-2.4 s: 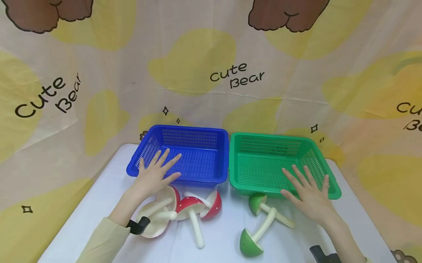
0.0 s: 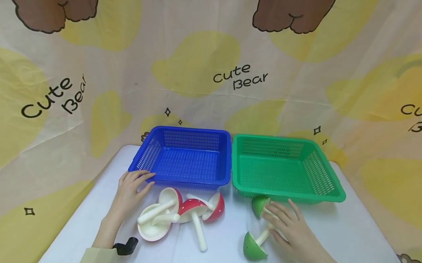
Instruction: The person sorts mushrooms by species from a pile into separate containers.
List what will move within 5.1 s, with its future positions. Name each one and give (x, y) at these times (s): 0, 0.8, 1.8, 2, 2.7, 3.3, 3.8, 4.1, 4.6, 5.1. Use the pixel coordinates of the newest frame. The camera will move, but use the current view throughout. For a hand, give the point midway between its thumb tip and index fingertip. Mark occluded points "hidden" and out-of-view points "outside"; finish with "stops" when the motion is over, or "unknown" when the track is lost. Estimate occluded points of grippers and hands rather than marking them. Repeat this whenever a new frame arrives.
green-capped toy mushroom: (259, 241) (259, 241) (259, 242) (259, 242) (253, 226) (246, 206) (229, 186) (216, 174) (200, 161) (191, 158)
right hand: (263, 223) (262, 234) (259, 237) (259, 238) (259, 222) (253, 204) (233, 186) (221, 175) (206, 162) (197, 160)

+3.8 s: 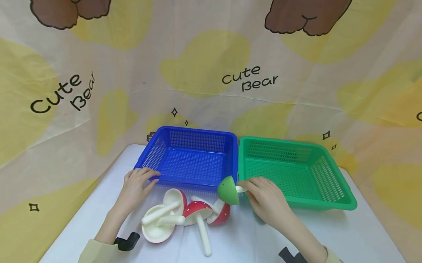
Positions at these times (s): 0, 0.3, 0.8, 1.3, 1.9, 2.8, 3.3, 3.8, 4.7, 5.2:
green-capped toy mushroom: (236, 189) (223, 177) (207, 162) (197, 159) (199, 167) (196, 176) stops
right hand: (241, 189) (228, 178) (213, 164) (203, 162) (204, 170) (204, 168) (210, 168) (225, 172) (259, 198) (274, 212)

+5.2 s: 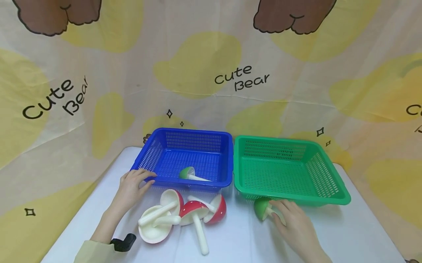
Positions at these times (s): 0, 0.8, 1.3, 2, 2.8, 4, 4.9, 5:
green-capped toy mushroom: (270, 212) (270, 213) (271, 213) (271, 217) (261, 213) (216, 166) (201, 156) (199, 156)
right hand: (269, 209) (277, 218) (278, 217) (278, 222) (272, 217) (224, 170) (206, 158) (204, 158)

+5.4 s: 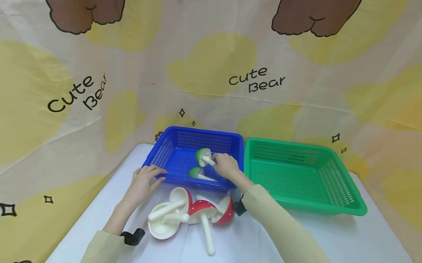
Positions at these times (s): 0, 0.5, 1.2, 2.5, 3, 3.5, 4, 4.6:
left hand: (162, 177) (163, 177) (163, 177) (166, 177) (173, 182) (188, 194) (201, 205) (205, 209)
right hand: (211, 163) (212, 169) (212, 166) (239, 168) (253, 181) (277, 187) (305, 194) (321, 203)

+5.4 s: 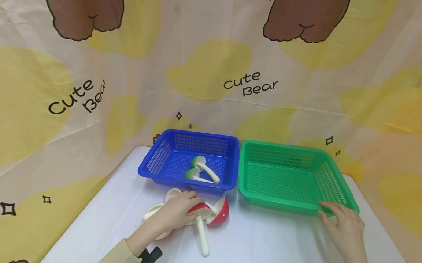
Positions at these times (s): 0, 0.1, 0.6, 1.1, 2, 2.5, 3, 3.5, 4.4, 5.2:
red spotted toy mushroom: (199, 219) (199, 220) (202, 219) (210, 216) (246, 204) (268, 195) (277, 183) (277, 176) (264, 184) (265, 179)
left hand: (200, 210) (199, 209) (200, 208) (211, 204) (247, 189) (266, 179) (274, 167) (268, 163) (264, 175) (256, 183)

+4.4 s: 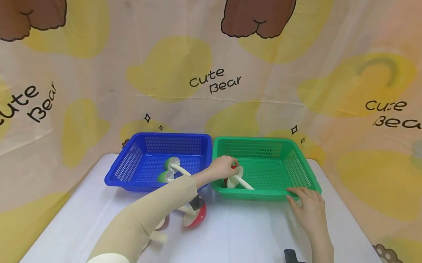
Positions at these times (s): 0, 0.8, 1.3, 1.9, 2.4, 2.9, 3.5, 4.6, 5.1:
left hand: (236, 169) (227, 177) (223, 185) (212, 189) (201, 199) (199, 210) (198, 214) (205, 227) (209, 226)

